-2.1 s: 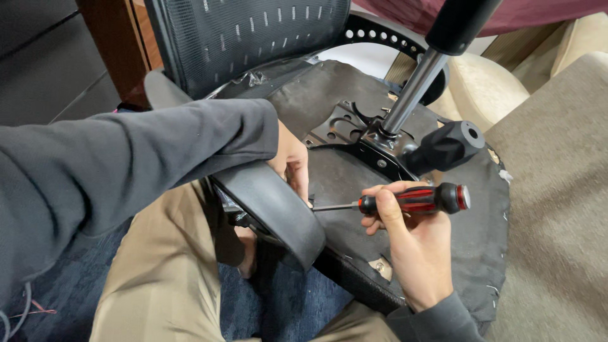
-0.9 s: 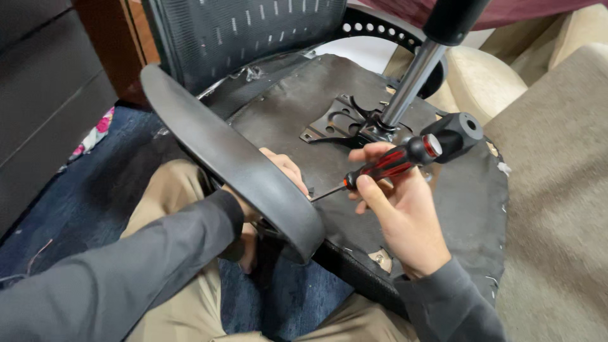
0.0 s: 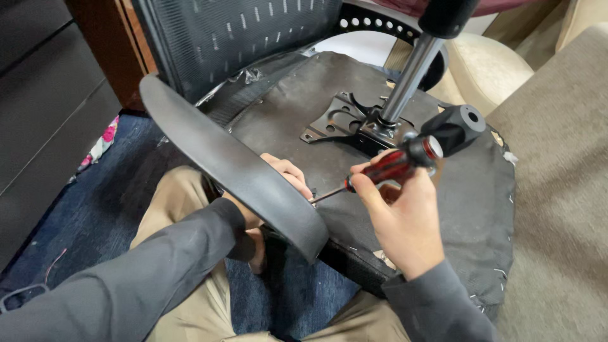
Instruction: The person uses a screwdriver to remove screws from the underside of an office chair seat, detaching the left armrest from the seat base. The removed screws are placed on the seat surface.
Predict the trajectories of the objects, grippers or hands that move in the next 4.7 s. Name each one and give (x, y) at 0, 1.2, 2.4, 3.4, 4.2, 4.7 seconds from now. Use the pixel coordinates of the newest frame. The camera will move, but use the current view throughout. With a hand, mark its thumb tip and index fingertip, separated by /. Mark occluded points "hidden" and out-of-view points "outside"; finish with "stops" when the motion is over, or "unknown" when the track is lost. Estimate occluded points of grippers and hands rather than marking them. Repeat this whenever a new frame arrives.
red and black screwdriver: (382, 171) (375, 159) (368, 164) (370, 165) (371, 163) (370, 157)
left hand: (294, 200)/(305, 196) (299, 196)/(306, 196) (290, 200)/(299, 200) (279, 226)/(298, 202) (294, 205)/(301, 200) (294, 210)/(298, 202)
right hand: (360, 176)/(375, 160) (345, 175)/(364, 154) (348, 182)/(358, 160) (344, 172)/(364, 155) (335, 174)/(359, 143) (348, 170)/(362, 143)

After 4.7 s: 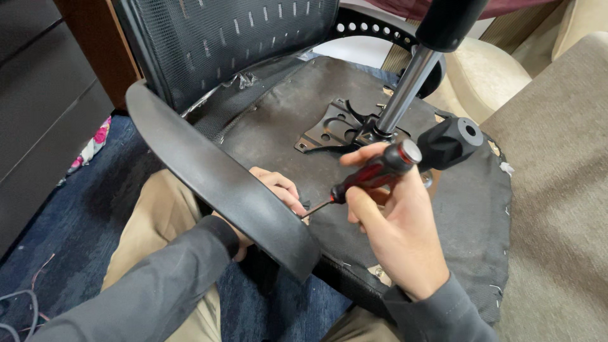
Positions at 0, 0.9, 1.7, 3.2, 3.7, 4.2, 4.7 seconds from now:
red and black screwdriver: (369, 177) (369, 176) (354, 168) (368, 183) (367, 179) (372, 183) (356, 168)
left hand: (290, 223)/(295, 215) (295, 223)/(297, 214) (296, 213)/(301, 210) (297, 215)/(299, 212) (300, 214)/(309, 208) (295, 216)/(307, 206) (291, 211)/(298, 207)
right hand: (346, 191)/(361, 161) (345, 192)/(366, 174) (341, 194)/(335, 161) (344, 194)/(356, 168) (349, 194)/(360, 172) (358, 187)/(372, 170) (345, 182)/(352, 159)

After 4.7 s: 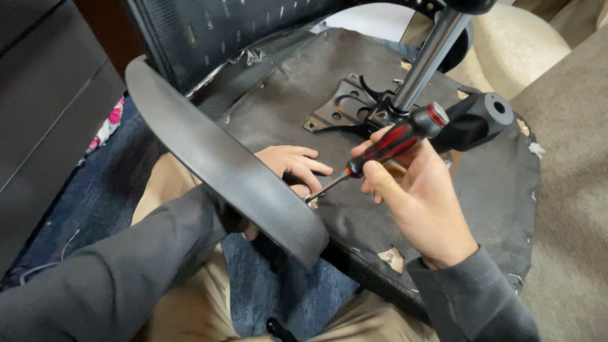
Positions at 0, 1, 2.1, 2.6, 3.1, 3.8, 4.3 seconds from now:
red and black screwdriver: (382, 152) (401, 181) (357, 223) (466, 187) (397, 238) (400, 236) (385, 224)
left hand: (308, 200)/(315, 195) (304, 209)/(302, 205) (262, 220)/(288, 178) (384, 161)/(386, 189) (406, 219)/(400, 222) (404, 218)/(402, 224) (381, 201)/(390, 215)
right hand: (370, 169)/(376, 141) (378, 188)/(386, 193) (339, 230)/(358, 225) (434, 179)/(457, 168) (391, 260)/(409, 241) (393, 246)/(398, 236) (393, 236)/(374, 221)

